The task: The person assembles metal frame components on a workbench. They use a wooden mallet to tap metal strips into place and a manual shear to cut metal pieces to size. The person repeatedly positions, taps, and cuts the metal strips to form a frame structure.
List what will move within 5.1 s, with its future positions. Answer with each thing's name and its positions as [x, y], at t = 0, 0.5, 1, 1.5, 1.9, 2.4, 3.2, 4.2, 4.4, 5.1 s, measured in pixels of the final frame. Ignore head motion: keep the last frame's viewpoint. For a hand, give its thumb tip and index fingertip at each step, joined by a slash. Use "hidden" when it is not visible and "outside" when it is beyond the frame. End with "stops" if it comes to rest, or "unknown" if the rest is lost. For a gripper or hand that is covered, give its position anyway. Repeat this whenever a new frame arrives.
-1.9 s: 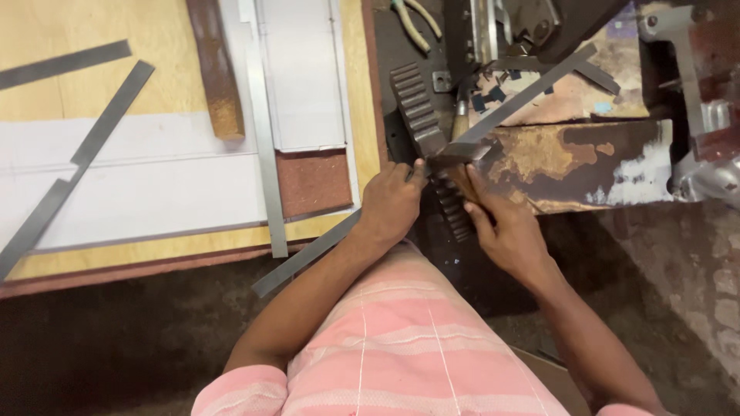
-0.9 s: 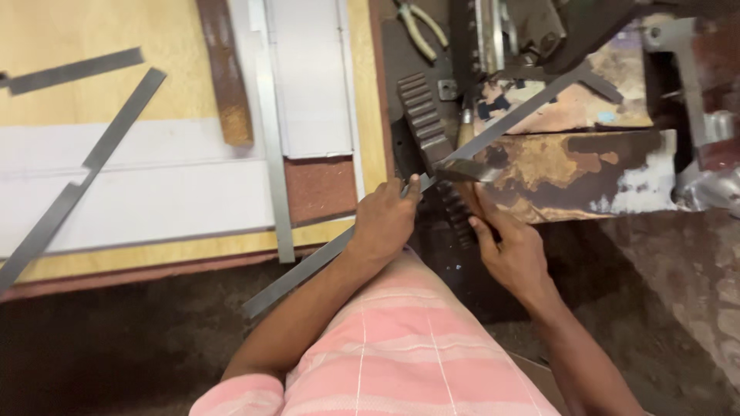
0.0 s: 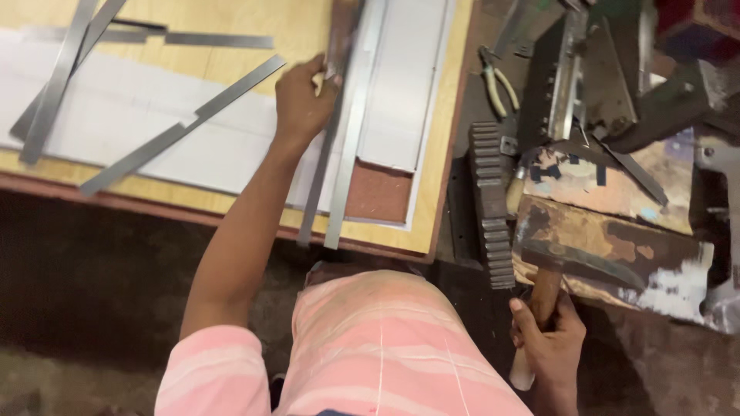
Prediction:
hammer with wooden handle: [546, 295] [563, 299] [542, 288] [557, 314] [568, 289] [556, 239] [555, 236] [536, 243] [543, 282] [528, 318]
long notched metal strip: [336, 98] [377, 73] stops
long notched metal strip: [79, 23] [79, 23] outside [265, 45] [501, 227] [513, 209] [506, 212] [499, 216] [470, 229] [358, 85]
left hand: [331, 85]/[319, 56] [98, 56]/[74, 35] [127, 23]/[104, 12] [254, 138]/[259, 143] [466, 243]/[484, 221] [466, 233]/[487, 208] [458, 241]/[478, 214] [458, 245]/[479, 215] [436, 247]/[461, 224] [364, 105]/[353, 95]
right hand: [515, 304]/[527, 294] [525, 307]/[539, 290] [507, 298]/[521, 281] [535, 310]/[541, 298] [549, 300]/[566, 284] [547, 254]/[567, 224] [545, 252]/[567, 222] [530, 265]/[545, 231] [530, 298]/[545, 271] [500, 320]/[510, 307]

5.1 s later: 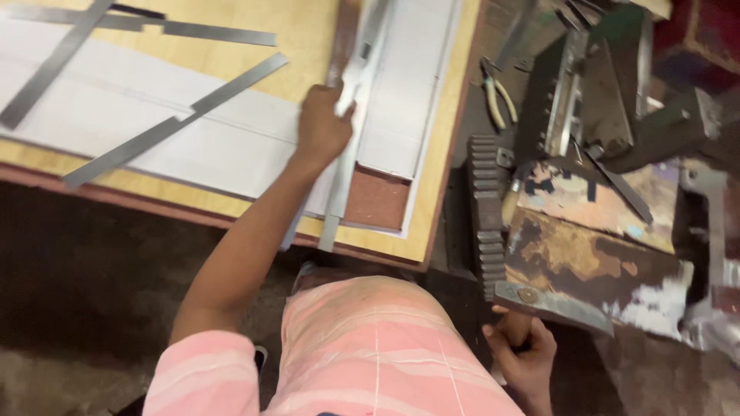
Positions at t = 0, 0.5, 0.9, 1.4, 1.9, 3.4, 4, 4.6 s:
hammer with wooden handle: [517, 327] [534, 320] [523, 305] [524, 313] [562, 315] [532, 255] [545, 256] [549, 305]
long notched metal strip: [353, 81] [387, 83] stops
long notched metal strip: [92, 14] [92, 14] outside outside [543, 251] [509, 229] [513, 228] [479, 259]
left hand: [358, 103]/[347, 91] [109, 26]/outside [123, 31]/[95, 10] [235, 88]/[240, 67] [459, 265]/[475, 247] [447, 259]/[461, 239] [443, 263]/[458, 239] [402, 286]/[399, 250]
right hand: [488, 327]/[499, 315] [497, 325]/[508, 312] [487, 315]/[500, 303] [495, 314]/[508, 297] [543, 321]/[547, 306] [533, 277]/[546, 247] [538, 276]/[555, 246] [529, 314]/[533, 309]

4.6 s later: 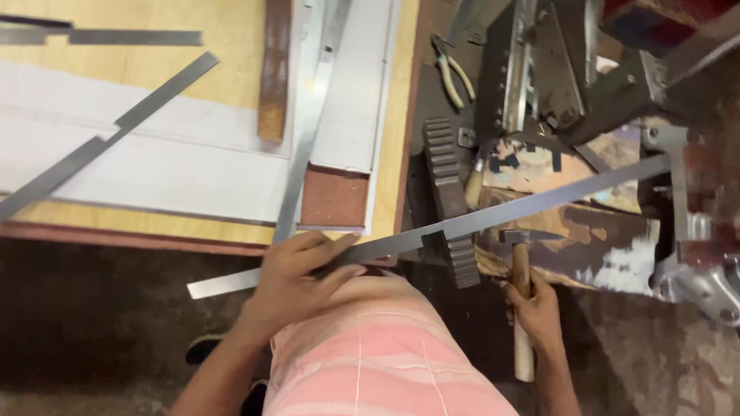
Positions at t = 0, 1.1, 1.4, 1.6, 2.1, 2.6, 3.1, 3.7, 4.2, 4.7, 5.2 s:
hammer with wooden handle: [521, 272] [530, 247] [527, 251] [550, 224] [498, 224] [488, 217] [485, 214] [480, 217] [479, 236] [506, 264] [499, 257]
long notched metal strip: [434, 233] [353, 58] stops
short notched metal strip: [112, 136] [129, 115] [147, 109] [305, 135] [458, 191] [453, 191] [451, 189] [445, 192] [435, 183] [185, 70] [185, 70]
short notched metal strip: [57, 36] [57, 36] [57, 36] [57, 36] [57, 36] [57, 36] [57, 36] [57, 36] [57, 36] [57, 36] [95, 39]
left hand: [358, 270]/[351, 233] [118, 136]/[111, 129] [127, 133]/[124, 124] [277, 187]/[278, 157] [416, 217]/[437, 190] [420, 216]/[434, 191] [418, 215]/[430, 190] [419, 216]/[428, 193] [404, 208]/[418, 181] [145, 61]/[112, 39] [67, 52]/[45, 36]
right hand: [502, 283]/[506, 278] [529, 239]/[557, 240] [521, 255]/[533, 262] [536, 235]/[550, 248] [495, 237]/[506, 213] [491, 233]/[499, 204] [488, 231]/[496, 198] [486, 234]/[490, 204] [483, 251]/[484, 218] [476, 277]/[485, 259] [470, 272]/[482, 255]

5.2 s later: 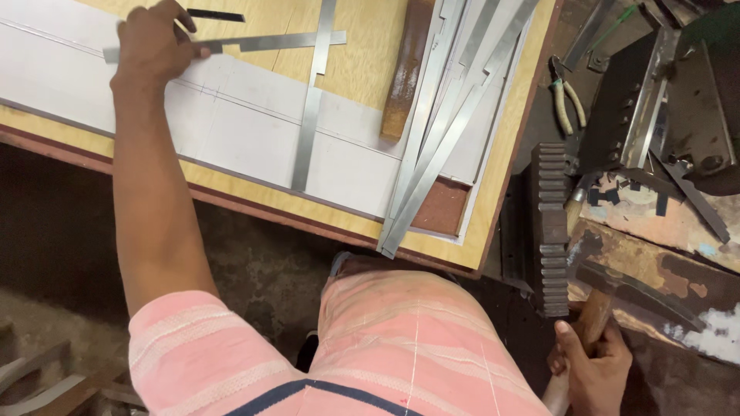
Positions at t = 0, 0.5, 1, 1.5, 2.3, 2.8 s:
hammer with wooden handle: [593, 314] [594, 313] [600, 294] [598, 289] [586, 273] [588, 270]
short notched metal strip: [230, 45] [228, 56] [484, 179] [559, 243] [551, 240] [550, 239]
left hand: [206, 55]/[191, 39] [201, 68]/[193, 53] [451, 213]/[450, 188] [528, 260]/[535, 241] [514, 259]/[527, 238] [514, 259]/[525, 239]
right hand: [559, 323]/[572, 307] [560, 320]/[571, 304] [583, 303]/[584, 288] [588, 297]/[611, 267] [579, 292]/[594, 260] [583, 290]/[599, 256]

